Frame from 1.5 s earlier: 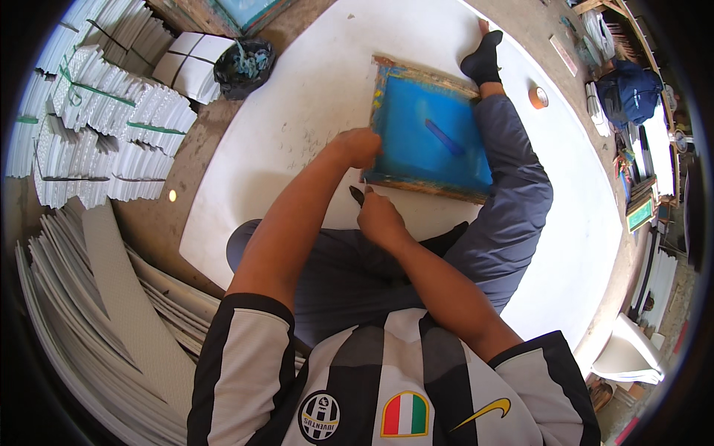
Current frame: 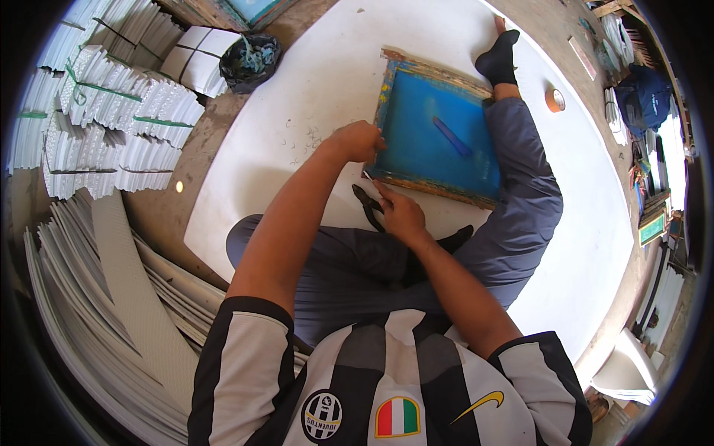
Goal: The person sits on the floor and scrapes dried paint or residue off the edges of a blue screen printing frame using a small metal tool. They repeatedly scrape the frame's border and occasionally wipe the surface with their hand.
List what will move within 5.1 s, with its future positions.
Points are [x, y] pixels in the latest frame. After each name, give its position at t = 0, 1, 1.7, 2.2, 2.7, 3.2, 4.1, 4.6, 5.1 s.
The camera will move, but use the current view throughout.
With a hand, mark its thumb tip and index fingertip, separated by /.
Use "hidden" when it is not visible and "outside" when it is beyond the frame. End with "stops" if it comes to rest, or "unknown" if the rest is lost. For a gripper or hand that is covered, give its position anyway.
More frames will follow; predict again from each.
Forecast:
blue screen printing frame: [440, 132] [434, 131] [435, 147] [432, 145] stops
small red-handled screwdriver: [373, 182] [418, 165] [383, 170] [375, 173] [372, 170] [380, 166] [380, 167] [377, 167] [385, 155]
left hand: [371, 150]/[380, 149] [362, 183]/[358, 169] [365, 183]/[358, 172] [369, 187]/[364, 177] [366, 190]/[361, 175] [360, 180]/[352, 169] [369, 179]/[359, 170] [369, 179]/[362, 172] [372, 172]/[360, 162]
right hand: [380, 201]/[377, 182] [417, 176]/[429, 173] [397, 186]/[390, 169] [393, 189]/[382, 173] [383, 182]/[376, 170] [395, 183]/[386, 169] [390, 174]/[383, 166] [390, 178]/[382, 166] [399, 165]/[394, 156]

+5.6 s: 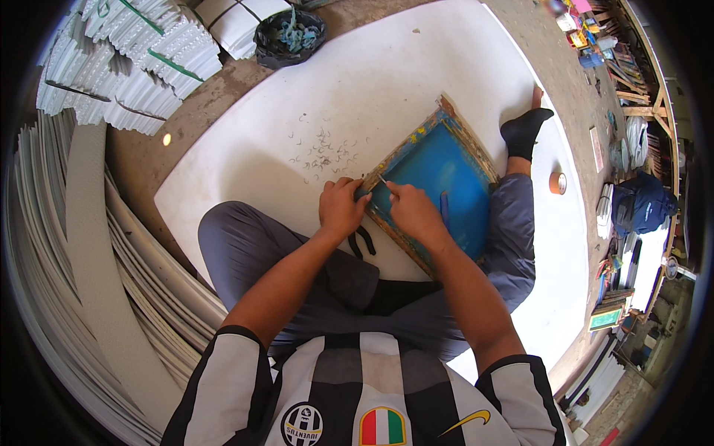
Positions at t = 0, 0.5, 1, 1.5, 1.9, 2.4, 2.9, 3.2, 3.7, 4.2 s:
small red-handled screwdriver: [385, 183] [385, 180] [388, 181] [388, 177] [385, 177] [388, 182] [382, 175] [394, 168] stops
right hand: [394, 196]/[390, 183] [391, 195]/[387, 181] [396, 192]/[389, 182] [396, 193]/[391, 179] [388, 194]/[390, 178] [395, 190]/[389, 180] [388, 189]/[387, 174] [398, 184]/[394, 170] [404, 185]/[397, 171] [404, 181]/[396, 164]

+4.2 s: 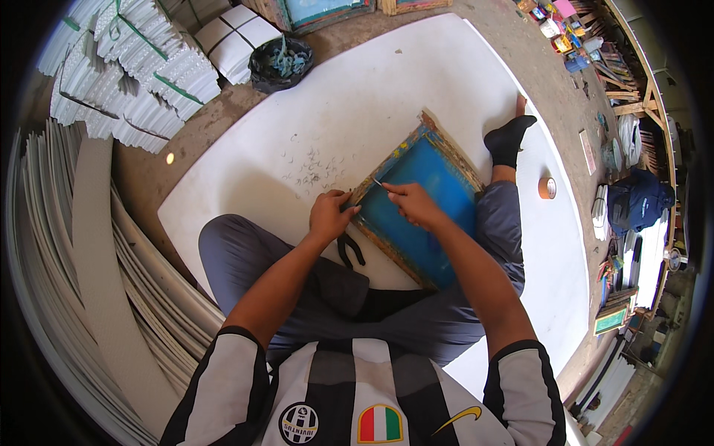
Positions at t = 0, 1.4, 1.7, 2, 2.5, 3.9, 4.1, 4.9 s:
small red-handled screwdriver: [382, 185] [383, 184] [386, 180] [394, 170] [395, 174] [386, 182] [386, 182] [384, 187]
right hand: [390, 195]/[383, 180] [393, 195]/[390, 184] [394, 195]/[393, 180] [400, 186]/[399, 173] [398, 191]/[397, 177] [390, 201]/[390, 188] [389, 197]/[388, 181] [388, 202]/[387, 187]

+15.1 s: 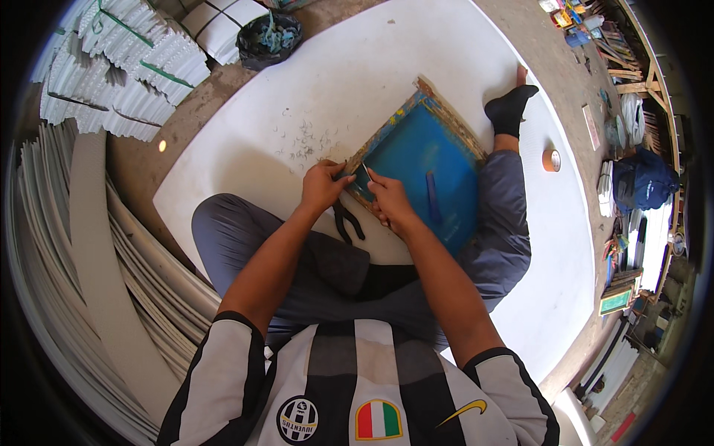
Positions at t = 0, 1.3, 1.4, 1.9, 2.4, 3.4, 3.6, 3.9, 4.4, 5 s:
small red-handled screwdriver: [368, 173] [356, 180] [356, 182] [358, 182] [363, 177] [371, 163] [366, 173] [365, 173] [361, 173] [347, 163]
left hand: [355, 178]/[346, 163] [348, 191]/[339, 175] [348, 190]/[339, 174] [348, 187]/[336, 173] [355, 183]/[340, 164] [346, 184]/[336, 172] [345, 185]/[336, 174] [346, 184]/[337, 173] [347, 184]/[336, 172] [333, 147]/[333, 155]
right hand: [374, 182]/[374, 165] [360, 204]/[364, 180] [361, 203]/[363, 179] [359, 191]/[356, 178] [369, 195]/[369, 176] [380, 183]/[378, 167] [375, 192]/[372, 176] [372, 194]/[370, 177] [367, 192]/[366, 174] [357, 185]/[355, 165]

